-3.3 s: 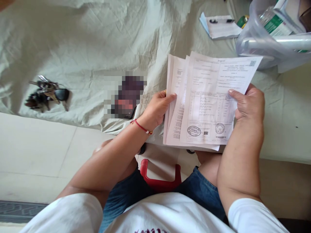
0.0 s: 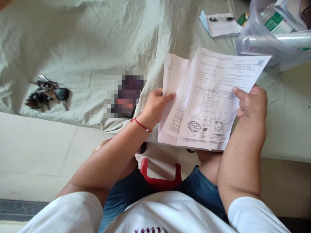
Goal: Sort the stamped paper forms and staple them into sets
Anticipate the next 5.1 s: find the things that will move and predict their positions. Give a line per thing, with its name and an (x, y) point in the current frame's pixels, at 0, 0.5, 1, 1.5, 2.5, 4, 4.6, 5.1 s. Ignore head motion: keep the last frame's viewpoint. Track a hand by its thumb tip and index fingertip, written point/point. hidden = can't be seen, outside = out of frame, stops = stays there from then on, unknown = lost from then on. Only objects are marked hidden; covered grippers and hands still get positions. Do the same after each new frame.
stack of stamped paper forms: (209, 99) (205, 103) (205, 104) (205, 104) (212, 98) (206, 103) (208, 96) (204, 99)
left hand: (178, 93)/(174, 94) (184, 95)/(177, 91) unknown
right hand: (229, 88)/(235, 82) (219, 92)/(226, 86) unknown

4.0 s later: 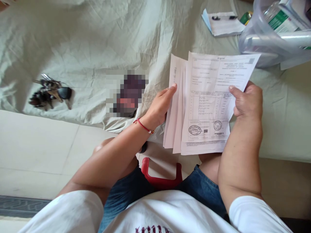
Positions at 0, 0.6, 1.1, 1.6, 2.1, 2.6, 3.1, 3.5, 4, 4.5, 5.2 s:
stack of stamped paper forms: (207, 102) (209, 96) (205, 98) (208, 97) (209, 97) (208, 98) (206, 103) (195, 107) (201, 100) (244, 52) (242, 68)
left hand: (177, 84)/(179, 91) (181, 87)/(182, 94) (176, 88)/(177, 96) (175, 87)/(176, 94) (174, 86)/(176, 93) (176, 90)/(181, 95) (179, 88)/(179, 96) (178, 86)/(180, 93) (187, 96)/(183, 93) (192, 88)/(187, 75) (184, 107)/(180, 98)
right hand: (226, 89)/(230, 81) (224, 87)/(231, 80) (223, 88)/(231, 81) (224, 86)/(233, 81) (228, 86)/(235, 81) (230, 86)/(236, 83) (227, 83)/(233, 85) (212, 91)/(217, 90) (221, 86)/(235, 76) (239, 83)/(247, 76) (221, 104)/(231, 80)

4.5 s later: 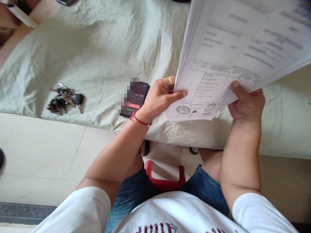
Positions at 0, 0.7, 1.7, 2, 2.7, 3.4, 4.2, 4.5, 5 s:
stack of stamped paper forms: (231, 58) (230, 71) (251, 90) (235, 70) (195, 114) (194, 130) (194, 140) stops
left hand: (191, 89)/(186, 79) (184, 106)/(180, 98) (189, 117)/(183, 117) unknown
right hand: (230, 83)/(237, 78) (216, 102)/(224, 82) (209, 113)/(215, 97) (213, 112)/(215, 98) (218, 106)/(211, 106) (211, 106)/(209, 104) (191, 103)/(182, 98) (192, 102)/(185, 98) (191, 102)/(184, 95)

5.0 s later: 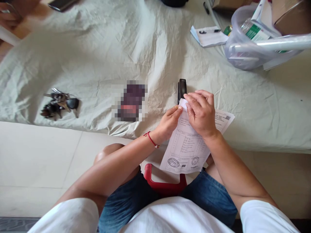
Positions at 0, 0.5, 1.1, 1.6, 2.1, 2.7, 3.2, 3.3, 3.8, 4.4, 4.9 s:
stack of stamped paper forms: (193, 138) (192, 138) (192, 139) (191, 140) (189, 143) (191, 141) (192, 143) (192, 144) (194, 147) (195, 147) (196, 142)
left hand: (184, 106)/(183, 113) (184, 105)/(183, 112) (184, 105)/(183, 114) (182, 106)/(183, 115) (180, 109)/(181, 115) (174, 109)/(170, 114) (178, 115)/(184, 107) (175, 114)/(182, 107) (179, 106)/(179, 111) (175, 114)/(174, 118) (169, 107)/(169, 113)
right hand: (188, 103)/(181, 95) (186, 103)/(181, 100) (184, 105)/(178, 97) (190, 101)/(188, 106) (192, 106)/(195, 113) (192, 103)/(194, 109) (188, 105)/(196, 111) (188, 105)/(195, 112) (184, 110)/(192, 117) (185, 110)/(192, 117) (189, 106)/(195, 113)

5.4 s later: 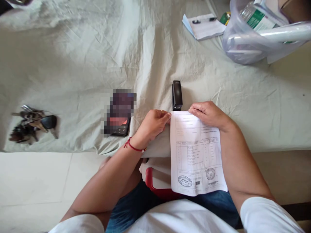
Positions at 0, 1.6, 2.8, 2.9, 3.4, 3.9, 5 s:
stack of stamped paper forms: (197, 151) (196, 146) (193, 147) (193, 147) (193, 148) (192, 150) (200, 104)
right hand: (188, 111)/(193, 117) (189, 105)/(192, 111) (175, 102)/(170, 90) (175, 102)/(169, 90) (175, 102)/(170, 91) (178, 98)/(172, 90) (212, 96)/(211, 89)

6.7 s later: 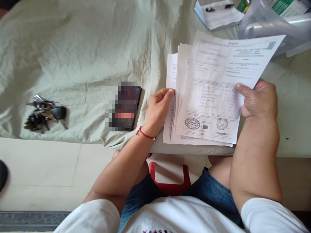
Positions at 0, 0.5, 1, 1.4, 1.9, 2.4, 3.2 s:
left hand: (175, 89)/(174, 98) (177, 93)/(164, 100) (174, 94)/(172, 90) (177, 93)/(175, 98) (177, 88)/(166, 88) (175, 87)/(174, 94) (175, 91)/(167, 84)
right hand: (232, 87)/(236, 76) (228, 88)/(232, 78) (231, 84)/(238, 75) (228, 83)/(235, 77) (238, 82)/(246, 71) (232, 82)/(239, 73) (244, 81)/(251, 72)

